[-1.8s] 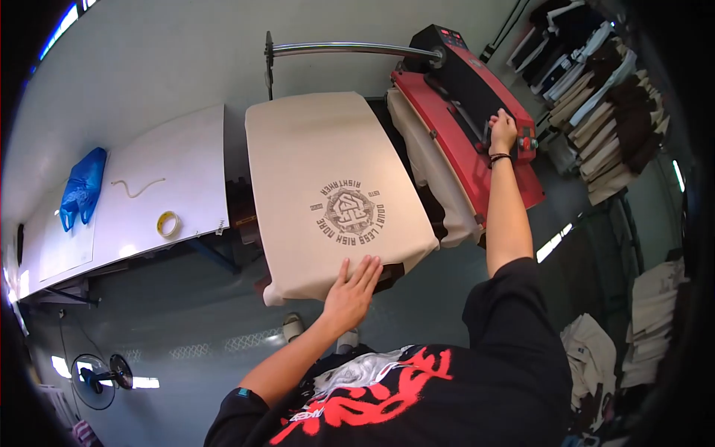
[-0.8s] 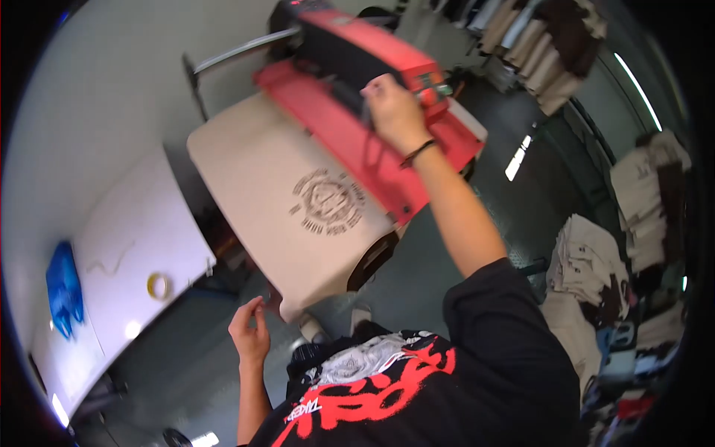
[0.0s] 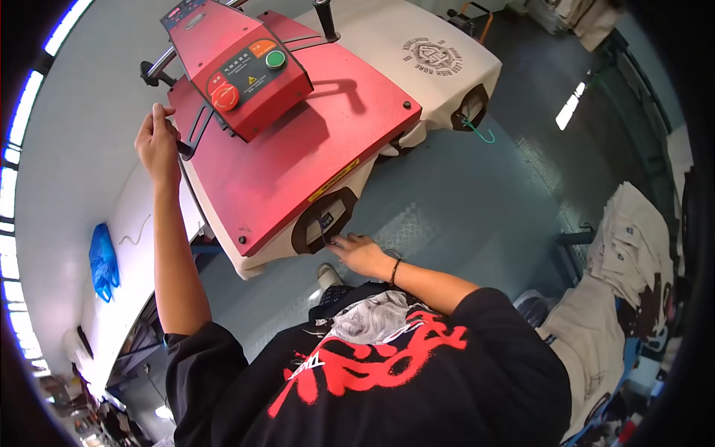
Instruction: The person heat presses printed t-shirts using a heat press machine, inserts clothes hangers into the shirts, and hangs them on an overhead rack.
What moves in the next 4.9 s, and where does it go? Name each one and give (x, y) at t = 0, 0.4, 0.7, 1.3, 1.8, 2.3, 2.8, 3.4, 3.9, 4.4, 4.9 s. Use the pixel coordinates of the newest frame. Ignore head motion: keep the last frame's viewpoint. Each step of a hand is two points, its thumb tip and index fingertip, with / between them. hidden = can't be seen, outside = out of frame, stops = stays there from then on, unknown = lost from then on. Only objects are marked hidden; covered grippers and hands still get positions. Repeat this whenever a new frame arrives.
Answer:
red heat press head: (263, 101) (251, 113) (239, 122) (244, 123) (218, 129) stops
beige printed t-shirt with brown sleeves: (419, 61) (419, 61) (419, 61) (419, 61) (419, 61) (457, 53) (505, 150) (620, 234) (585, 146) (572, 181) (579, 176)
purple plastic hanger: (325, 232) (357, 247) (358, 206) (358, 206) (358, 206) (358, 206) hidden hidden hidden hidden hidden
left hand: (158, 104)/(174, 110) (156, 105)/(169, 110) (153, 106)/(165, 111) (147, 118)/(160, 122) (147, 146)/(131, 150) (472, 238)/(465, 228) (475, 319)/(467, 317) (512, 305)/(484, 303) (445, 239)/(434, 228) (584, 193)/(576, 180) (579, 182)/(569, 182)
right hand: (341, 258)/(332, 246) (399, 275)/(392, 270) (411, 248)/(404, 243) (451, 216)/(448, 211) (474, 105)/(472, 99) (498, 149)/(498, 143) (538, 243)/(538, 236) unknown

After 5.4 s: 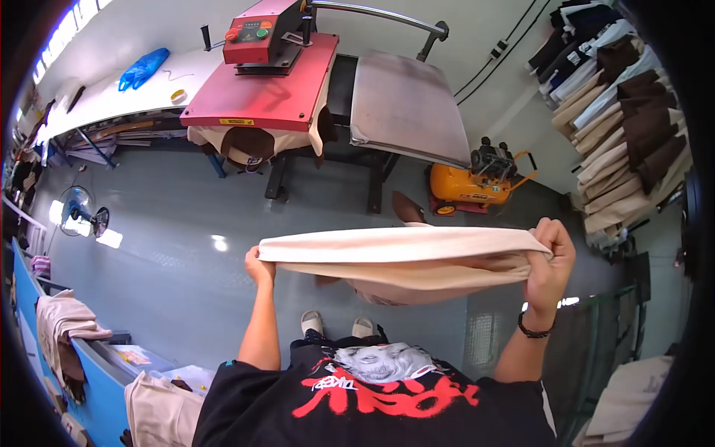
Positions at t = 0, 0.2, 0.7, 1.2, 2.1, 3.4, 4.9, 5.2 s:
beige printed t-shirt with brown sleeves: (397, 263) (384, 256) (375, 245) (391, 208) (403, 186) (393, 130) (410, 109) (405, 114)
left hand: (264, 249)/(264, 246) (254, 226)/(256, 220) (224, 183)/(221, 189) (251, 155)/(270, 157) (335, 153)/(325, 146) (360, 47)/(356, 47) (371, 112)/(358, 100) (364, 115)/(353, 109)
right hand: (525, 239)/(544, 254) (525, 250)/(542, 253) (523, 254)/(519, 236) (527, 216)/(525, 199) (475, 182)/(469, 184) (430, 68)/(429, 69) (463, 143)/(464, 140) (461, 142)/(459, 141)

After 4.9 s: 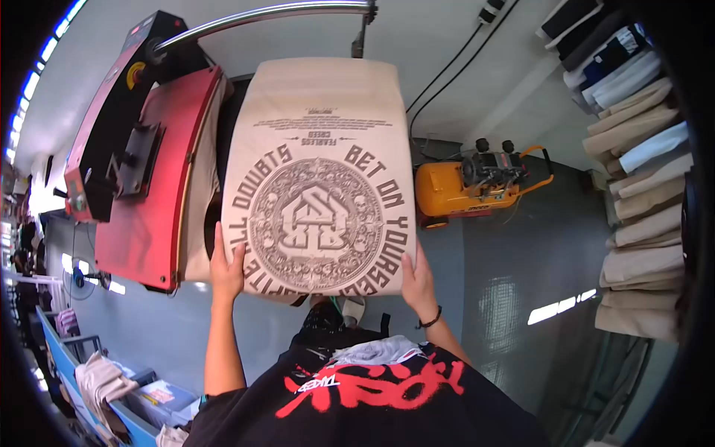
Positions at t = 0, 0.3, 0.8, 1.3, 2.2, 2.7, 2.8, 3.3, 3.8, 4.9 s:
beige printed t-shirt with brown sleeves: (322, 184) (317, 192) (321, 177) (332, 181) (327, 196) (315, 225) (315, 225) (315, 225) (318, 216) (339, 207)
left hand: (239, 244)/(222, 223) (235, 246)/(224, 231) (240, 160)/(223, 143) (263, 66)/(259, 70) (261, 65)/(258, 62) (329, 366)/(331, 357) (331, 368)/(334, 352) (261, 330)/(264, 315) (222, 293)/(229, 288) (50, 196)/(57, 188)
right hand: (406, 254)/(415, 234) (406, 245)/(410, 229) (416, 167)/(422, 162) (397, 69)/(401, 75) (397, 74)/(402, 71) (404, 331)/(411, 323) (380, 341)/(390, 329) (387, 324)/(389, 313) (425, 298)/(419, 299) (315, 365)/(313, 349)

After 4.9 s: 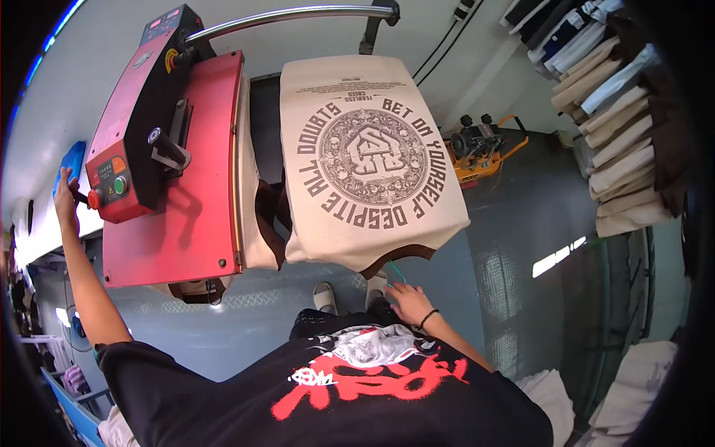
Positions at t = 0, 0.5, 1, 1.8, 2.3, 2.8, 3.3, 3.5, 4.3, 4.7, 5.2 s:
red heat press head: (162, 151) (159, 148) (169, 146) (243, 128) (315, 121) (315, 112) (249, 132) stops
beige printed t-shirt with brown sleeves: (257, 218) (257, 218) (257, 218) (257, 218) (257, 218) (257, 218) (257, 218) (157, 225) (207, 425) (183, 406) (215, 354)
green plastic hanger: (394, 272) (391, 273) (397, 278) (368, 283) stops
purple plastic hanger: hidden hidden hidden hidden hidden (157, 324) (177, 309) (181, 343) (164, 446) hidden (355, 432)
left hand: (61, 170)/(68, 167) (66, 171)/(71, 169) (70, 168)/(75, 166) (125, 117)/(130, 139) (188, 79)/(203, 114) (222, 81)/(234, 90) (194, 324)/(186, 314) (202, 369)/(197, 362) outside (198, 425)/(175, 423) (103, 407)/(100, 397)
right hand: (392, 306)/(386, 289) (393, 302)/(391, 298) (393, 314)/(395, 313) (432, 287)/(425, 283) (418, 59)/(402, 69) (456, 50)/(452, 71) (480, 58)/(486, 75) (230, 202)/(241, 183) outside/(163, 441) unknown

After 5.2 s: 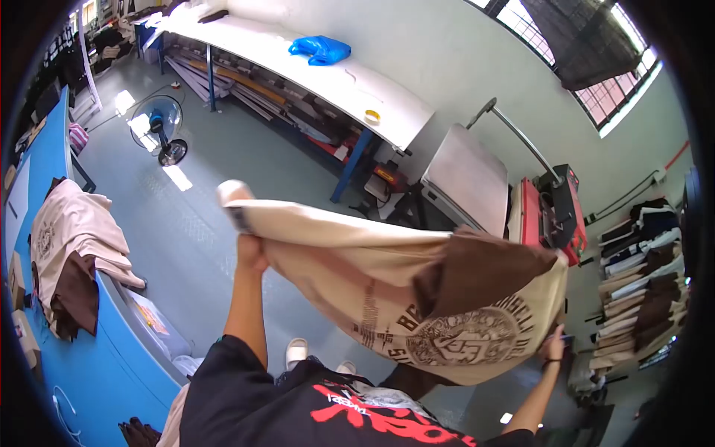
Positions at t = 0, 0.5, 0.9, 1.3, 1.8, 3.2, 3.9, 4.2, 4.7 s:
beige printed t-shirt with brown sleeves: (413, 296) (353, 312) (341, 316) (360, 319) (414, 332) (434, 250) (425, 249) (429, 237) (445, 204)
left hand: (253, 213)/(267, 203) (396, 343)/(395, 342) (372, 327)/(374, 332) (358, 327)/(357, 323) (329, 284)/(336, 278) (385, 171)/(394, 177) (393, 186)/(391, 186) (416, 162)/(421, 167) (448, 127)/(446, 127)
right hand: (556, 324)/(542, 335) (415, 314)/(411, 311) (408, 318)/(402, 311) (413, 342)/(407, 344) (513, 350)/(509, 348) (505, 293)/(513, 278) (494, 268)/(491, 266) (498, 247)/(495, 247) (503, 182)/(507, 179)

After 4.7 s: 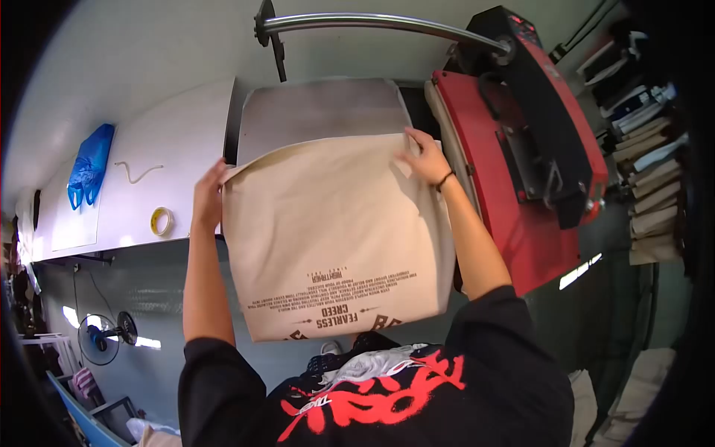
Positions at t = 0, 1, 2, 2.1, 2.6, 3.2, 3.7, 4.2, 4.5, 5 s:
beige printed t-shirt with brown sleeves: (335, 240) (334, 225) (326, 260) (324, 266) (324, 251) (327, 241) (331, 247) (329, 293) (332, 324) (333, 322)
left hand: (223, 168)/(226, 159) (262, 106)/(253, 112) (275, 353)/(250, 326) (272, 354)/(243, 328) (244, 235)/(230, 216) (254, 114)/(251, 104) (250, 113)/(242, 102) (273, 375)/(251, 355) (266, 380)/(249, 361) (262, 374)/(243, 359)
right hand: (403, 150)/(408, 132) (377, 91)/(384, 93) (408, 336)/(429, 293) (409, 333)/(430, 294) (408, 214)/(417, 188) (384, 95)/(387, 96) (389, 92)/(399, 83) (395, 360)/(408, 327) (401, 365)/(418, 336) (407, 356)/(423, 332)

